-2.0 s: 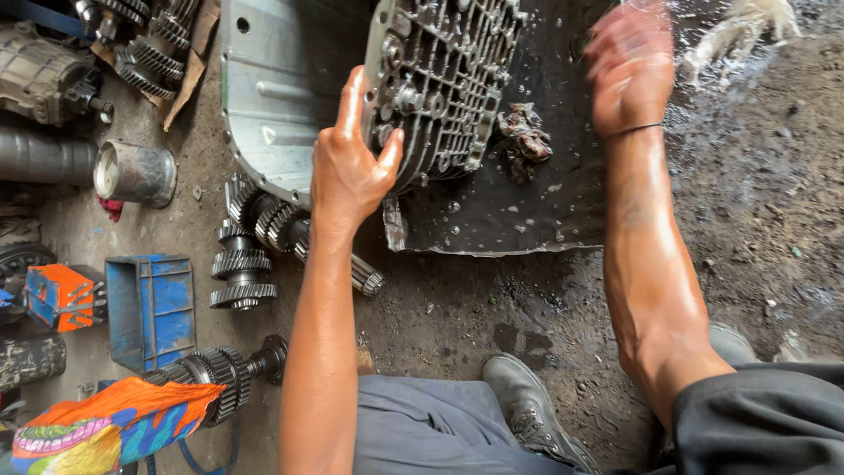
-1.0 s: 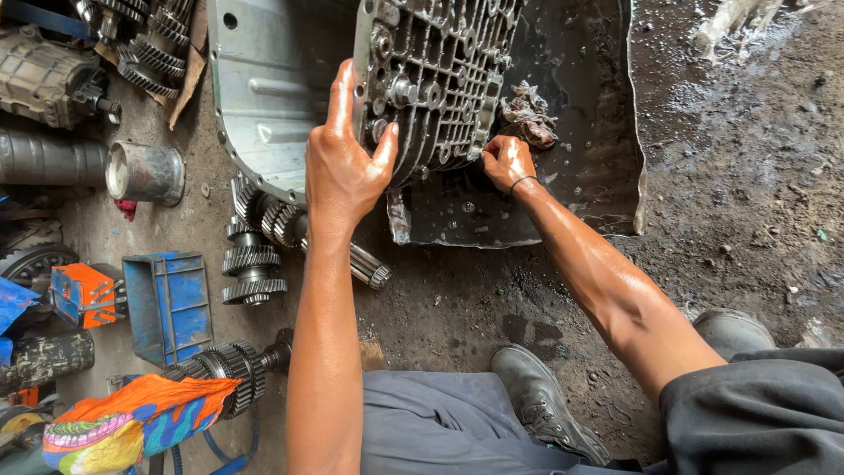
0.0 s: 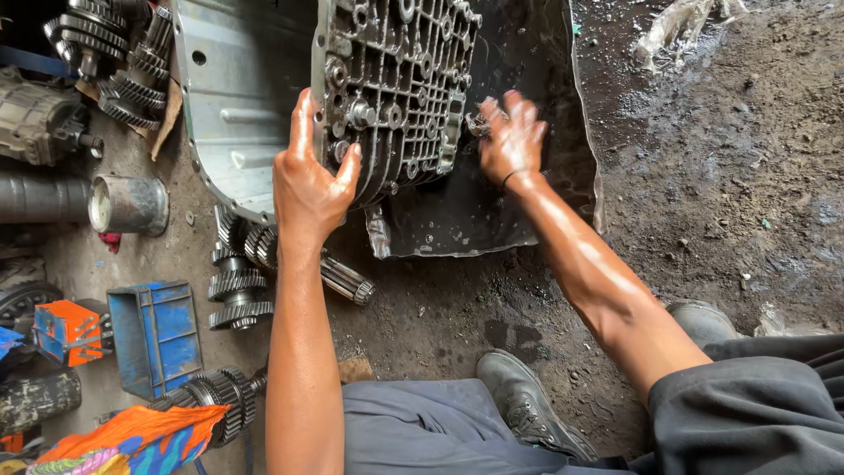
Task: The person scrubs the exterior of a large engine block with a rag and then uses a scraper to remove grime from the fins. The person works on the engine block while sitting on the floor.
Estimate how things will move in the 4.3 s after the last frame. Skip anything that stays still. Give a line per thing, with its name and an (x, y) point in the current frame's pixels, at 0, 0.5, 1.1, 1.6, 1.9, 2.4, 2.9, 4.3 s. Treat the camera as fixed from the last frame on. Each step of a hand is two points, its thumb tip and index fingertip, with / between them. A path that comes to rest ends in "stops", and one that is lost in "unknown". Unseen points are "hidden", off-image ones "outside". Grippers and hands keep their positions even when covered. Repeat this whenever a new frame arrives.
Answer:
large ribbed metal engine block: (330, 90) (332, 72) (326, 31) (327, 34) (328, 34) (335, 24) (336, 29) (338, 48)
small dirty wet rag: (488, 121) (494, 138) outside (492, 19) outside outside outside (488, 3)
left hand: (353, 147)/(304, 87) (360, 147)/(309, 88) (365, 135)/(312, 73) (366, 141)/(314, 81) (368, 145)/(315, 86) (371, 137)/(320, 82) (372, 142)/(324, 88) (370, 144)/(323, 88)
right hand: (499, 135)/(500, 99) (483, 148)/(474, 130) (497, 52)/(506, 26) (493, 61)/(490, 38) (492, 55)/(492, 14) (494, 55)/(495, 8) (503, 48)/outside (472, 33)/(484, 27)

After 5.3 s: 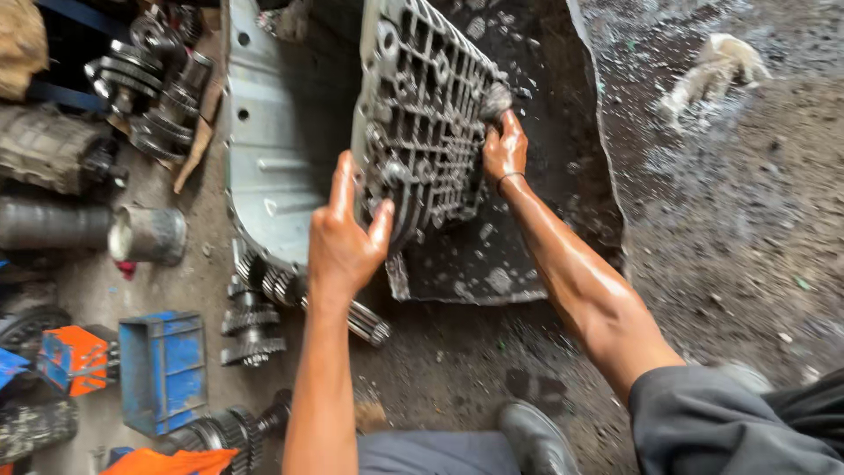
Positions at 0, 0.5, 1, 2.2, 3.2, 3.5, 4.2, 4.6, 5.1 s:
large ribbed metal engine block: (363, 119) (349, 134) (352, 153) (364, 120) (362, 140) (362, 141) stops
small dirty wet rag: (496, 102) (514, 167) (512, 181) (477, 76) (537, 159) (517, 164) (492, 203) (453, 159) (442, 179)
right hand: (497, 128)/(500, 108) (505, 202)/(490, 174) (506, 204)/(490, 186) (488, 35)/(500, 35) (495, 226)/(515, 182) (489, 213)/(508, 186) (475, 201)/(481, 188) (455, 195)/(470, 167) (457, 200)/(462, 174)

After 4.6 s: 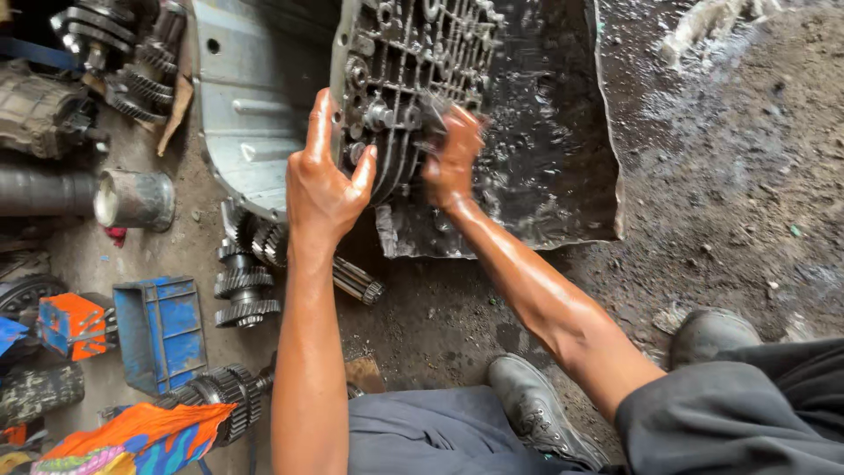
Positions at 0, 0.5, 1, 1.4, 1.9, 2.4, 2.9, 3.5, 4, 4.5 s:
large ribbed metal engine block: (343, 86) (341, 91) (288, 119) (247, 156) (299, 102) (305, 68) (310, 70) (289, 61) (255, 48) (245, 53)
small dirty wet rag: (438, 116) (426, 138) (500, 131) (485, 165) (501, 167) (503, 162) (456, 82) (436, 6) outside outside
left hand: (371, 152)/(322, 92) (370, 151)/(319, 88) (345, 149)/(279, 78) (355, 124)/(230, 92) (352, 45)/(315, 68) (353, 126)/(303, 134) (350, 111)/(300, 109) (347, 120)/(303, 110) (337, 125)/(296, 115) (327, 126)/(286, 111)
right hand: (441, 155)/(455, 124) (442, 160)/(446, 131) (488, 168)/(494, 145) (496, 186)/(497, 149) (495, 193)/(495, 171) (500, 192)/(487, 173) (448, 110)/(455, 76) (434, 30)/outside outside (432, 21)/outside

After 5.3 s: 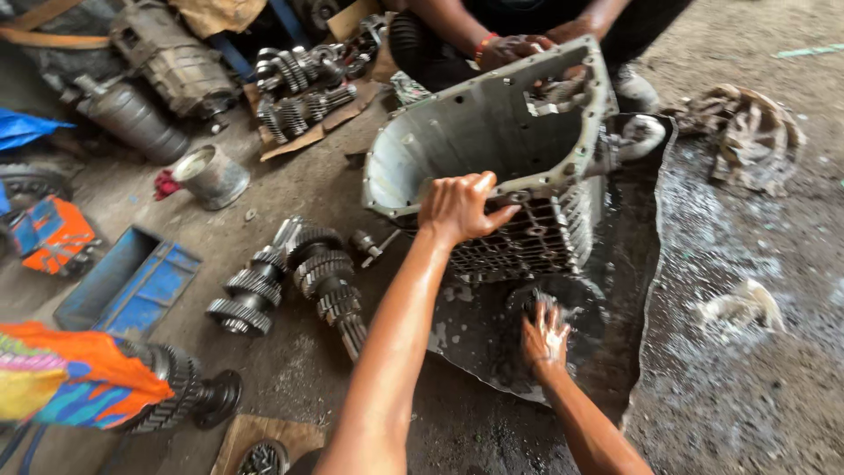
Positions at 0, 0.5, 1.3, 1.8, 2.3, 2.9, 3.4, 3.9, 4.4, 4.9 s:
large ribbed metal engine block: (498, 156) (500, 157) (510, 164) (501, 163) (510, 159) (494, 163) (487, 180) (485, 179) (485, 177) (494, 186)
small dirty wet rag: (538, 305) (527, 308) (599, 206) (581, 243) (593, 222) (587, 221) (619, 202) (576, 321) (555, 337) (567, 346)
left hand: (516, 208)/(484, 194) (523, 205)/(489, 190) (520, 217)/(488, 205) (520, 209)/(489, 197) (525, 213)/(499, 194) (516, 209)/(490, 191) (521, 214)/(494, 197) (511, 222)/(477, 208) (518, 217)/(478, 192) (547, 219)/(514, 194)
right hand: (531, 329)/(529, 304) (529, 320)/(528, 298) (597, 229)/(602, 202) (578, 249)/(587, 218) (574, 234)/(585, 215) (579, 232)/(587, 214) (604, 214)/(610, 199) (567, 314)/(574, 307) (531, 375)/(531, 346) (553, 380)/(551, 348)

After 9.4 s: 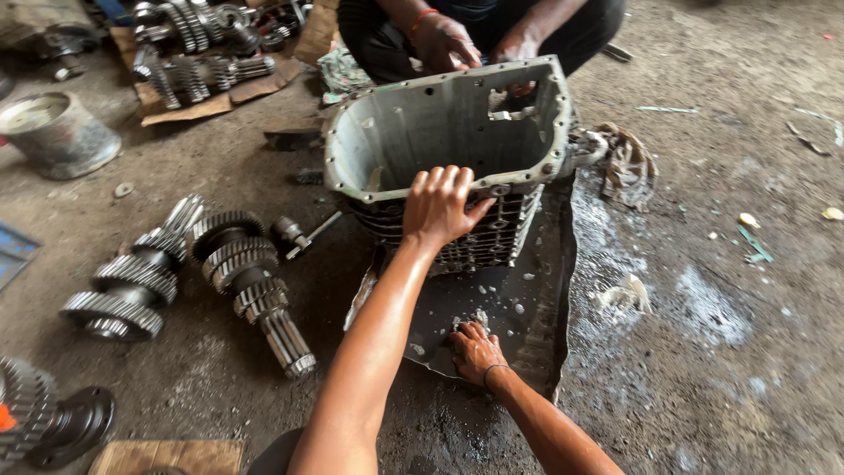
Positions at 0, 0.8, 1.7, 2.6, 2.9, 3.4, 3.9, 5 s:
large ribbed metal engine block: (448, 158) (469, 185) (453, 160) (457, 155) (461, 155) (475, 145) (485, 139) (476, 138)
small dirty wet rag: (470, 323) (467, 335) (470, 303) (455, 307) (488, 292) (502, 262) (541, 216) (537, 194)
right hand: (458, 356)/(453, 331) (433, 339)/(432, 314) (473, 319)/(470, 305) (457, 327)/(455, 316) (480, 326)/(476, 294) (501, 268)/(493, 270) (532, 208)/(547, 191) (535, 209)/(541, 197)

